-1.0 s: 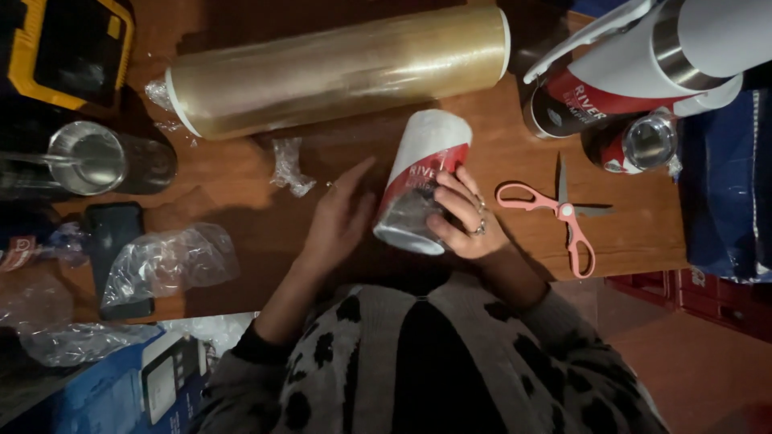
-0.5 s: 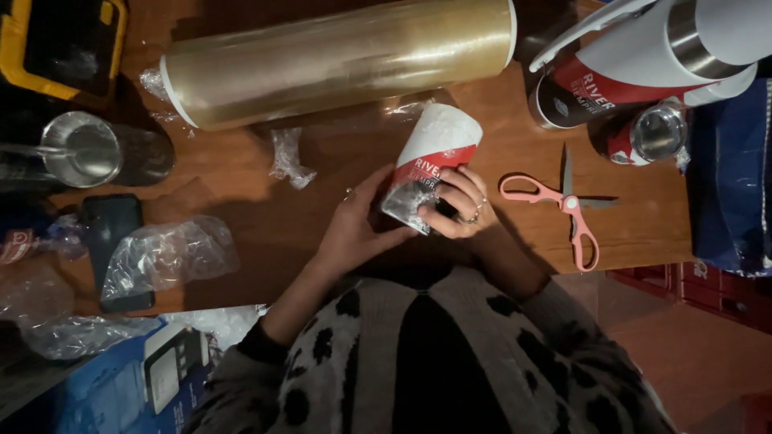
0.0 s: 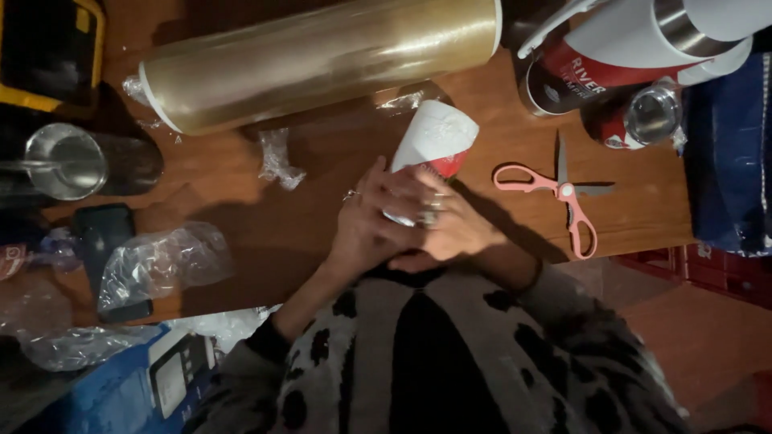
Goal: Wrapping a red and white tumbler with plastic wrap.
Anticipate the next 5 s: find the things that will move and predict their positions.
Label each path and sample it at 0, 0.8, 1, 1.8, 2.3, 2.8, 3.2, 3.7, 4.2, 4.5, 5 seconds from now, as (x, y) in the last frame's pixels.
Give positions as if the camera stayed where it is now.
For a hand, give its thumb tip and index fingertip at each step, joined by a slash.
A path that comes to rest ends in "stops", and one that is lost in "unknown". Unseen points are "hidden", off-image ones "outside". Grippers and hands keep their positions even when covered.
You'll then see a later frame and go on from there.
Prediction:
red, white and black tumbler in plastic wrap: (426, 157) (430, 161) (426, 169) (422, 164) (426, 160) (426, 162) (427, 169) (427, 181) (415, 188) (404, 196) (411, 192)
left hand: (415, 229)/(393, 175) (405, 243)/(402, 194) (429, 235)/(389, 165) (430, 235)/(389, 157) (430, 227)/(386, 153) (429, 226)/(388, 152) (367, 203)/(382, 164) (414, 239)/(390, 161) (421, 247)/(370, 132) (425, 224)/(389, 140) (418, 220)/(413, 175)
right hand: (394, 255)/(376, 213) (362, 278)/(327, 190) (415, 216)/(388, 150) (415, 181)/(414, 127) (453, 134)/(447, 65) (417, 198)/(393, 142) (477, 157)/(484, 85) (434, 229)/(466, 106) (418, 247)/(458, 104) (390, 257)/(382, 137) (359, 212)/(329, 175)

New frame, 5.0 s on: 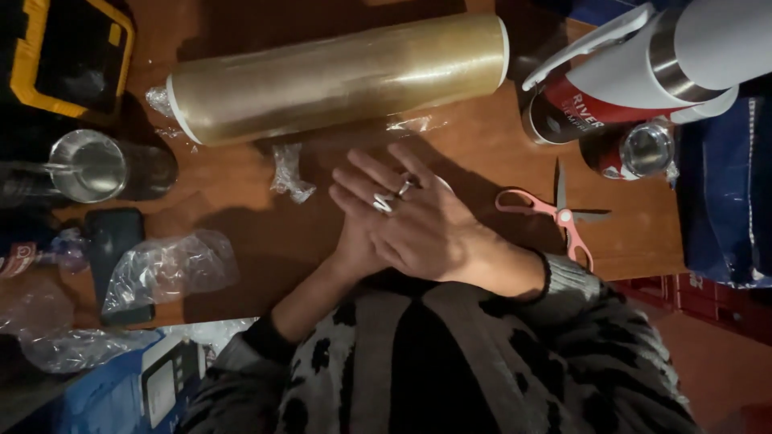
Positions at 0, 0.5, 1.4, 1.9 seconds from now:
red, white and black tumbler in plastic wrap: (410, 207) (418, 194) (419, 200) (410, 198)
left hand: (416, 235)/(413, 191) (372, 272)/(368, 210) (430, 236)/(405, 159) (422, 243)/(397, 158)
right hand: (360, 224)/(333, 188) (350, 303)/(308, 249) (465, 204)/(432, 151) (469, 205)/(426, 146)

